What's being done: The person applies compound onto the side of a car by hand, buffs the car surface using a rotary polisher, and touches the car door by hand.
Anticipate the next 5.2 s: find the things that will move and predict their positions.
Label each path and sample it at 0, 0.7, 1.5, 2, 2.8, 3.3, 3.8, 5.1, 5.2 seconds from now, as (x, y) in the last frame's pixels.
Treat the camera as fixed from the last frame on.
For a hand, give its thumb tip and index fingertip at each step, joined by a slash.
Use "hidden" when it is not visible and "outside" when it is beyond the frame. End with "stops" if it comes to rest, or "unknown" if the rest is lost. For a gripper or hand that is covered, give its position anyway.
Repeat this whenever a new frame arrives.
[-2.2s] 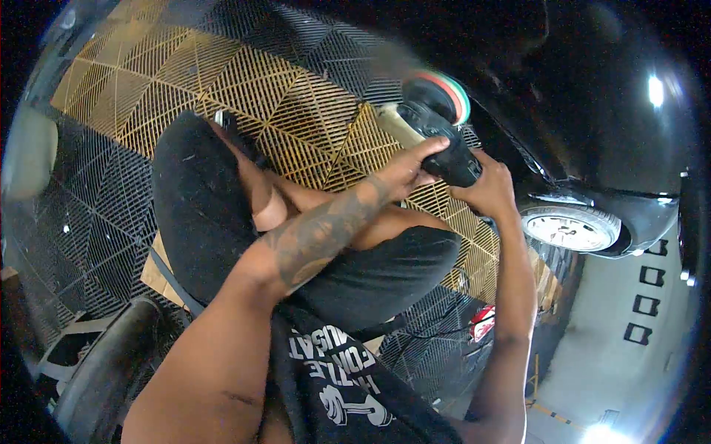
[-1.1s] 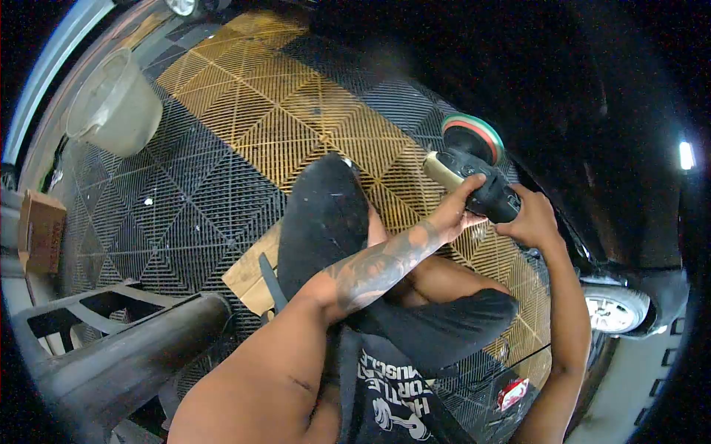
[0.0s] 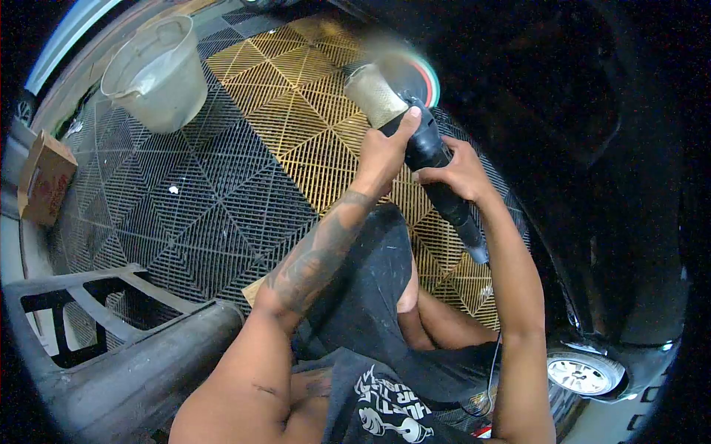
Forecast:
black rotary polisher with green pad: (411, 125) (439, 159) (433, 161) (410, 135) (424, 147) (411, 139) (481, 221) (530, 278) (520, 258)
left hand: (416, 109)/(417, 122) (448, 155)/(443, 162) (428, 147)/(432, 152) (400, 121)/(405, 127) (412, 134)/(422, 136) (390, 119)/(402, 116) (472, 202)/(484, 204) (533, 274)/(535, 274) (526, 254)/(525, 255)
right hand: (420, 179)/(427, 154) (447, 213)/(460, 181) (444, 211)/(468, 179) (418, 182)/(443, 150) (433, 194)/(458, 162) (418, 181)/(443, 156) (485, 261)/(509, 231) (539, 319)/(554, 283) (529, 300)/(545, 261)

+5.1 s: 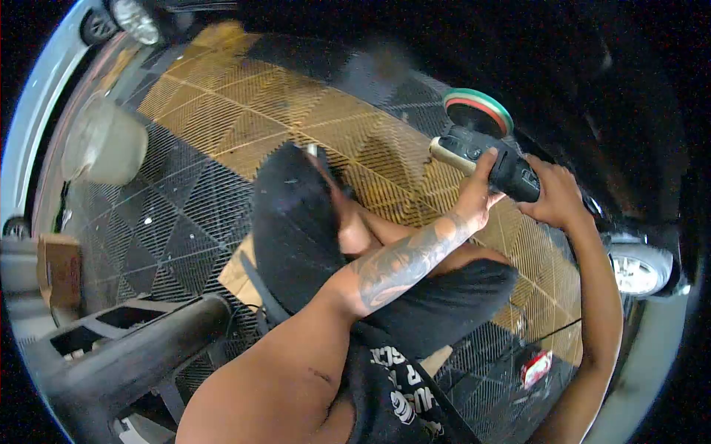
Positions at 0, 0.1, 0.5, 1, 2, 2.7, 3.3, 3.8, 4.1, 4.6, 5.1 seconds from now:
black rotary polisher with green pad: (490, 159) (455, 137) (295, 75) (263, 70) (420, 121) (292, 79) (328, 89) (293, 82) (388, 116) (540, 200) (410, 113)
left hand: (488, 151)/(499, 153) (453, 127)/(466, 132) (291, 68)/(296, 69) (255, 63)/(256, 69) (436, 134)/(405, 122) (302, 70)/(293, 71) (336, 81)/(328, 81) (301, 73)/(307, 77) (401, 110)/(405, 111) (554, 208)/(547, 199) (434, 119)/(392, 115)
right hand: (525, 208)/(528, 156) (496, 186)/(496, 129) (336, 119)/(342, 70) (286, 110)/(290, 78) (442, 174)/(451, 132) (330, 118)/(334, 77) (358, 134)/(367, 92) (332, 122)/(341, 82) (422, 162)/(433, 121) (544, 250)/(564, 211) (435, 168)/(441, 123)

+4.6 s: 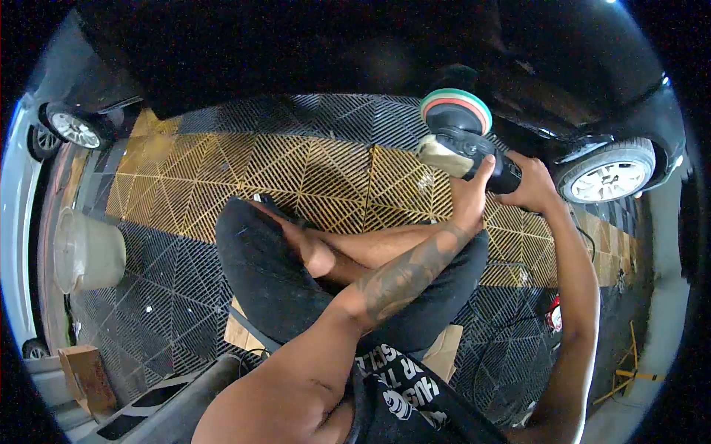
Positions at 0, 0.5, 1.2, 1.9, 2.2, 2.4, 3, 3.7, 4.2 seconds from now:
black rotary polisher with green pad: (473, 155) (310, 137) (221, 144) (458, 129) (480, 148) (440, 131) (403, 154) (411, 155) (302, 161)
left hand: (487, 157)/(480, 151) (324, 135)/(298, 145) (237, 142)/(212, 150) (456, 169)/(446, 117) (410, 194)/(403, 144) (360, 191)/(352, 151) (310, 214)/(311, 165) (295, 204)/(323, 133) (201, 236)/(205, 180)
right hand: (499, 200)/(505, 154) (352, 175)/(346, 131) (252, 184)/(249, 154) (409, 171)/(403, 136) (462, 170)/(449, 127) (420, 168)/(399, 123) (395, 160)/(382, 147) (412, 165)/(388, 136) (279, 179)/(256, 157)

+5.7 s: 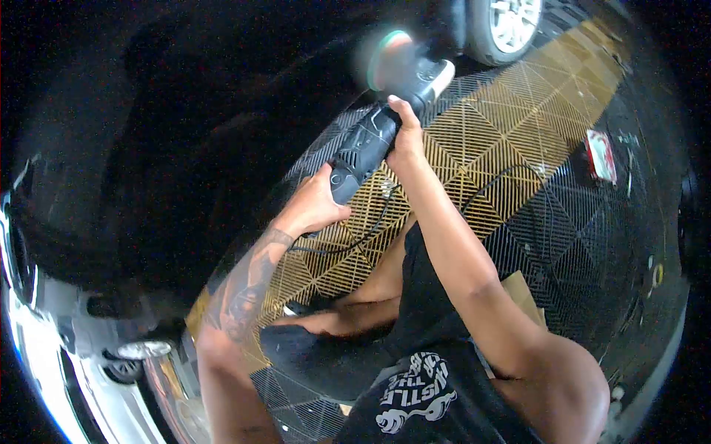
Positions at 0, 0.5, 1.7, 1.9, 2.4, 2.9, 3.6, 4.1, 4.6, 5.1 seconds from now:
black rotary polisher with green pad: (391, 111) (282, 234) (277, 226) (309, 181) (378, 106) (268, 245) (220, 324) (253, 265) (370, 147) (413, 105)
left hand: (344, 210)/(324, 174) (269, 325)/(260, 296) (271, 326)/(265, 300) (288, 294)/(283, 268) (343, 212)/(334, 192) (264, 327)/(259, 306) (257, 389)/(252, 378) (260, 353)/(256, 342) (324, 262)/(309, 230) (362, 210)/(342, 177)
right hand: (389, 100)/(384, 102) (260, 254)/(275, 233) (247, 259)/(259, 240) (278, 210)/(292, 194) (364, 105)/(366, 102) (241, 268)/(258, 241) (209, 357)/(215, 337) (229, 295)/(239, 281) (354, 153)/(349, 151) (406, 101)/(395, 105)

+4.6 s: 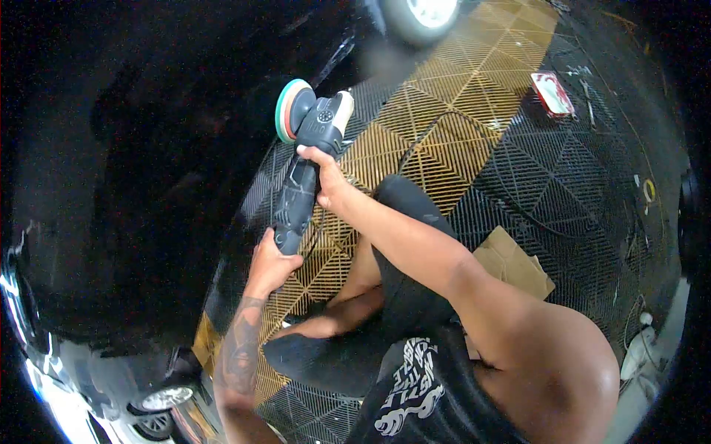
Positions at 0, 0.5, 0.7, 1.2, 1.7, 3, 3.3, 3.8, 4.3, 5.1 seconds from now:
black rotary polisher with green pad: (313, 144) (341, 96) (356, 66) (342, 81) (336, 78) (205, 318) (179, 249) (234, 329) (212, 350) (207, 347)
left hand: (298, 258)/(280, 234) (319, 201)/(296, 178) (345, 167)/(318, 144) (337, 188)/(319, 173) (328, 181)/(309, 166) (256, 357)/(236, 331) (302, 333)/(218, 271) (233, 334)/(237, 318) (209, 358)/(212, 337) (204, 352)/(211, 334)
right hand: (298, 152)/(297, 153) (332, 95)/(327, 102) (345, 67)/(344, 75) (329, 87)/(331, 90) (323, 82)/(327, 87) (222, 352)/(192, 312) (262, 267)/(225, 214) (256, 326)/(234, 315) (230, 349)/(214, 335) (223, 343)/(209, 332)

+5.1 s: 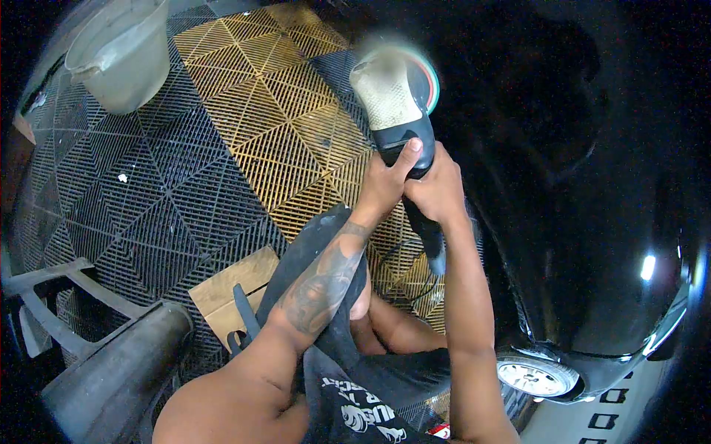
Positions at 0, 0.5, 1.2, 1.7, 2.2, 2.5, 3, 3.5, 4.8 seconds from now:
black rotary polisher with green pad: (402, 131) (408, 145) (393, 122) (380, 131) (372, 142) (376, 136) (389, 129) (418, 164) (391, 159)
left hand: (415, 143)/(414, 149) (425, 159)/(426, 150) (416, 131)/(412, 135) (385, 136)/(396, 136) (359, 141)/(397, 142) (368, 140)/(397, 140) (405, 135)/(404, 137) (438, 178)/(429, 171) (372, 157)/(412, 155)
right hand: (405, 176)/(423, 154) (417, 189)/(436, 163) (391, 178)/(409, 147) (388, 185)/(406, 152) (390, 192)/(409, 158) (385, 188)/(407, 153) (385, 179)/(406, 145) (406, 210)/(429, 174) (403, 208)/(425, 176)

